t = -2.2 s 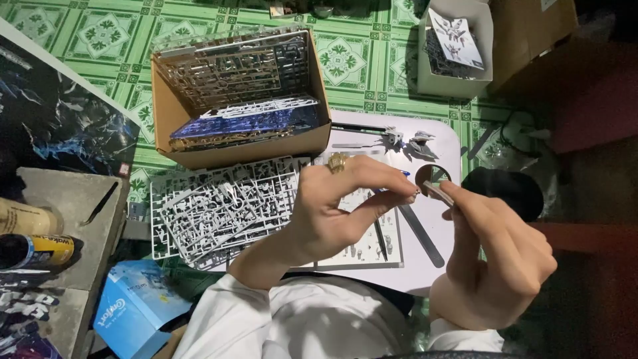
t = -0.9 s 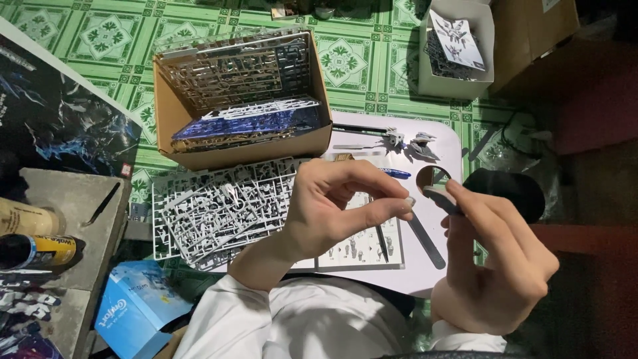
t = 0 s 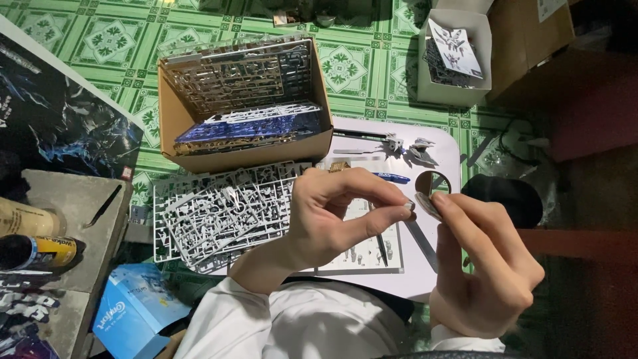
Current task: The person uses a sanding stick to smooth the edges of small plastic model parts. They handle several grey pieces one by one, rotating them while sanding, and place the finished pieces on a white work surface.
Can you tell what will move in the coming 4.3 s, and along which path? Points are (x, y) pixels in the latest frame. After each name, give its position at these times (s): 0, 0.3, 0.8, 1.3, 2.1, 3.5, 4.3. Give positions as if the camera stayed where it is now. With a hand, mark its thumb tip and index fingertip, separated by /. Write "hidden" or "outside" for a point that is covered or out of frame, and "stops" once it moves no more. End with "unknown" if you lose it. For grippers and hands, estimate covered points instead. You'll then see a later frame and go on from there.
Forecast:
black and grey sanding stick: (435, 211) (431, 209) (430, 205) (444, 201) (448, 220) (433, 217) (432, 219)
left hand: (405, 218)/(402, 203) (404, 217)/(401, 201) (409, 216)/(407, 203) (408, 215)/(408, 204) (404, 205)/(407, 197) (389, 205)/(405, 198) (377, 212)/(407, 198)
right hand: (452, 216)/(437, 200) (450, 217)/(433, 198) (446, 212)/(429, 194) (462, 207)/(449, 191) (439, 219)/(456, 196) (431, 215)/(437, 195) (434, 206)/(440, 195)

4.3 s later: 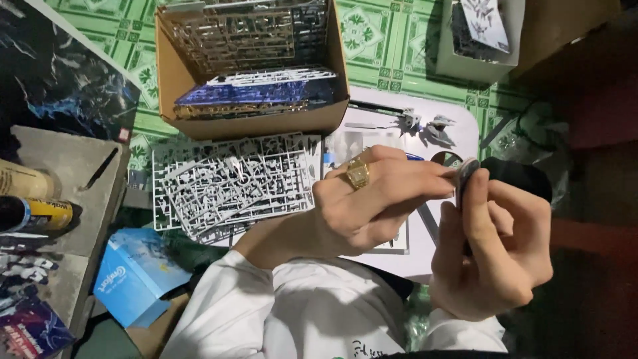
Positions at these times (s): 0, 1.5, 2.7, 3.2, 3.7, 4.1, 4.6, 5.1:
black and grey sanding stick: (465, 204) (516, 193) (555, 191) (500, 228) (502, 244) (491, 227) (494, 220) (534, 167)
small grey model part: (454, 186) (463, 206) (433, 159) hidden hidden hidden hidden hidden
left hand: (405, 192)/(443, 180) (448, 213)/(453, 197) (430, 174)/(433, 164) (323, 193)/(319, 202) (327, 196)/(341, 195) (344, 201)/(346, 197) (330, 196)/(337, 197) (347, 203)/(352, 200)
right hand: (467, 190)/(481, 178) (490, 185)/(492, 157) (526, 205)/(532, 138) (527, 231)/(520, 212) (532, 235)/(539, 251) (533, 207)/(505, 196) (518, 185)/(500, 190) (516, 159)/(520, 110)

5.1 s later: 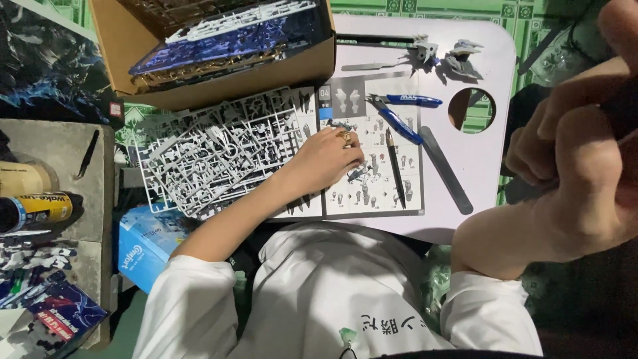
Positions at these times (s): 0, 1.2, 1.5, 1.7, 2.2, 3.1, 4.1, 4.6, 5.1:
black and grey sanding stick: (613, 120) (552, 198) (536, 182) (490, 172) (458, 149) (460, 132) (544, 202) (561, 195) (457, 162)
small grey model part: hidden (448, 188) (447, 179) (438, 155) (438, 148) (442, 148) (452, 180) (450, 186) (439, 151)
left hand: (357, 166)/(362, 160) (433, 188)/(435, 183) (431, 184)/(438, 175) (415, 163)/(427, 150) (412, 154)/(417, 148) (432, 162)/(427, 153) (437, 193)/(447, 187) (433, 189)/(444, 180) (408, 161)/(413, 146)
right hand: (583, 110)/(597, 25) (473, 181)/(479, 154) (486, 190)/(501, 103) (499, 198)/(502, 78) (463, 171)/(461, 82) (473, 152)/(471, 61) (475, 181)/(505, 180) (511, 176)/(495, 138) (458, 194)/(468, 104)

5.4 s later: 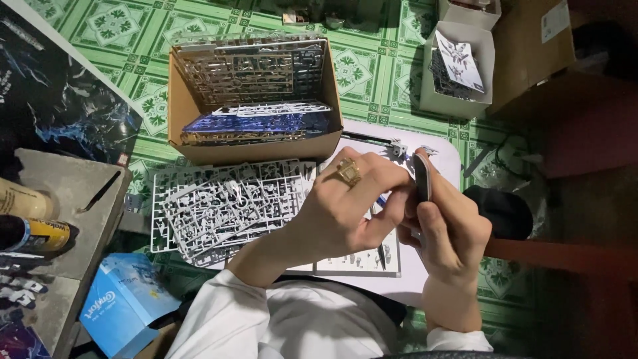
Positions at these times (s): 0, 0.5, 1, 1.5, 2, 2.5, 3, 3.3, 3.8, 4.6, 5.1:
black and grey sanding stick: (422, 189) (462, 207) (484, 226) (474, 229) (465, 234) (466, 233) (471, 237) (476, 247) (452, 225) (437, 223) (500, 219)
small grey model part: (414, 183) (425, 195) (429, 214) (441, 220) (441, 229) (441, 224) (440, 223) (434, 226) (426, 230) (422, 220) (426, 240)
left hand: (407, 186)/(404, 181) (414, 198)/(417, 188) (418, 211)/(424, 213) (437, 229)/(438, 220) (438, 234)/(442, 224) (440, 229)/(444, 216) (439, 230)/(445, 215) (425, 230)/(433, 220) (417, 232)/(421, 221) (417, 224)/(420, 215) (419, 244)/(426, 234)
right hand: (426, 207)/(423, 158) (433, 199)/(431, 194) (456, 202)/(456, 200) (442, 217)/(440, 215) (443, 224)/(435, 227) (443, 222)/(436, 223) (439, 223)/(432, 224) (460, 247)/(445, 222) (454, 231)/(453, 207) (442, 225)/(443, 213) (495, 225)/(509, 197)

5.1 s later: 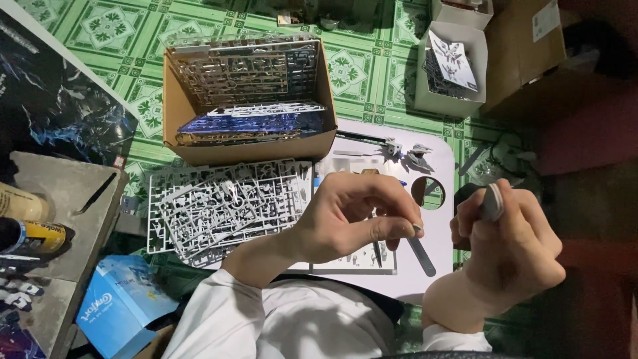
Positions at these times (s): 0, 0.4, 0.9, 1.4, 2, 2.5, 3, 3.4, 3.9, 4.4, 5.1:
black and grey sanding stick: (488, 209) (464, 223) (436, 228) (418, 212) (414, 198) (424, 209) (413, 192) (414, 183) (439, 188) (418, 205) (380, 189)
small grey model part: (417, 228) (418, 232) (414, 213) (408, 200) (404, 189) (407, 192) (403, 180) (405, 177) (400, 165) (377, 122) hidden
left hand: (410, 233)/(416, 223) (409, 238)/(416, 231) (404, 219)/(406, 217) (394, 211)/(402, 198) (393, 194)/(400, 188) (394, 200)/(401, 196) (397, 188)/(400, 185) (397, 187)/(403, 178) (393, 169)/(395, 168) (373, 130)/(371, 123) (312, 209)/(320, 214)
right hand: (484, 215)/(497, 188) (469, 237)/(486, 205) (445, 239)/(430, 197) (422, 227)/(419, 201) (421, 213)/(413, 187) (433, 227)/(427, 189) (426, 206)/(417, 182) (430, 204)/(419, 174) (440, 194)/(442, 163) (398, 209)/(391, 175) (375, 196)/(369, 198)

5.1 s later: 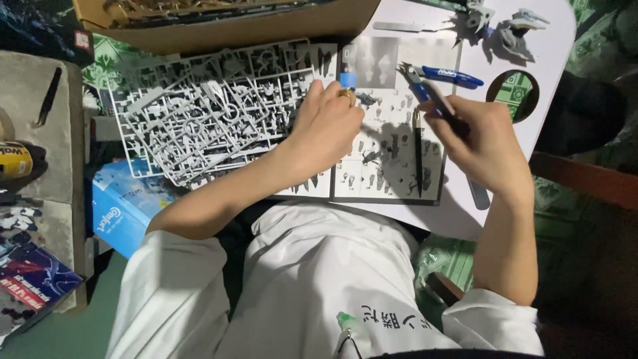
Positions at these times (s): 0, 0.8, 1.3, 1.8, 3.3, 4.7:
black and grey sanding stick: (442, 106) (463, 105) (464, 104) (476, 102) (448, 241) (434, 146)
small grey model part: hidden hidden hidden (407, 149) (436, 226) hidden
left hand: (334, 123)/(345, 129) (359, 128)/(365, 128) (367, 127)/(367, 131) (406, 149)/(411, 145) (426, 228)/(423, 218) (352, 126)/(347, 128)
right hand: (431, 117)/(421, 118) (446, 109)/(433, 101) (449, 111)/(435, 99) (477, 114)/(465, 75) (451, 256)/(436, 220) (442, 154)/(433, 127)

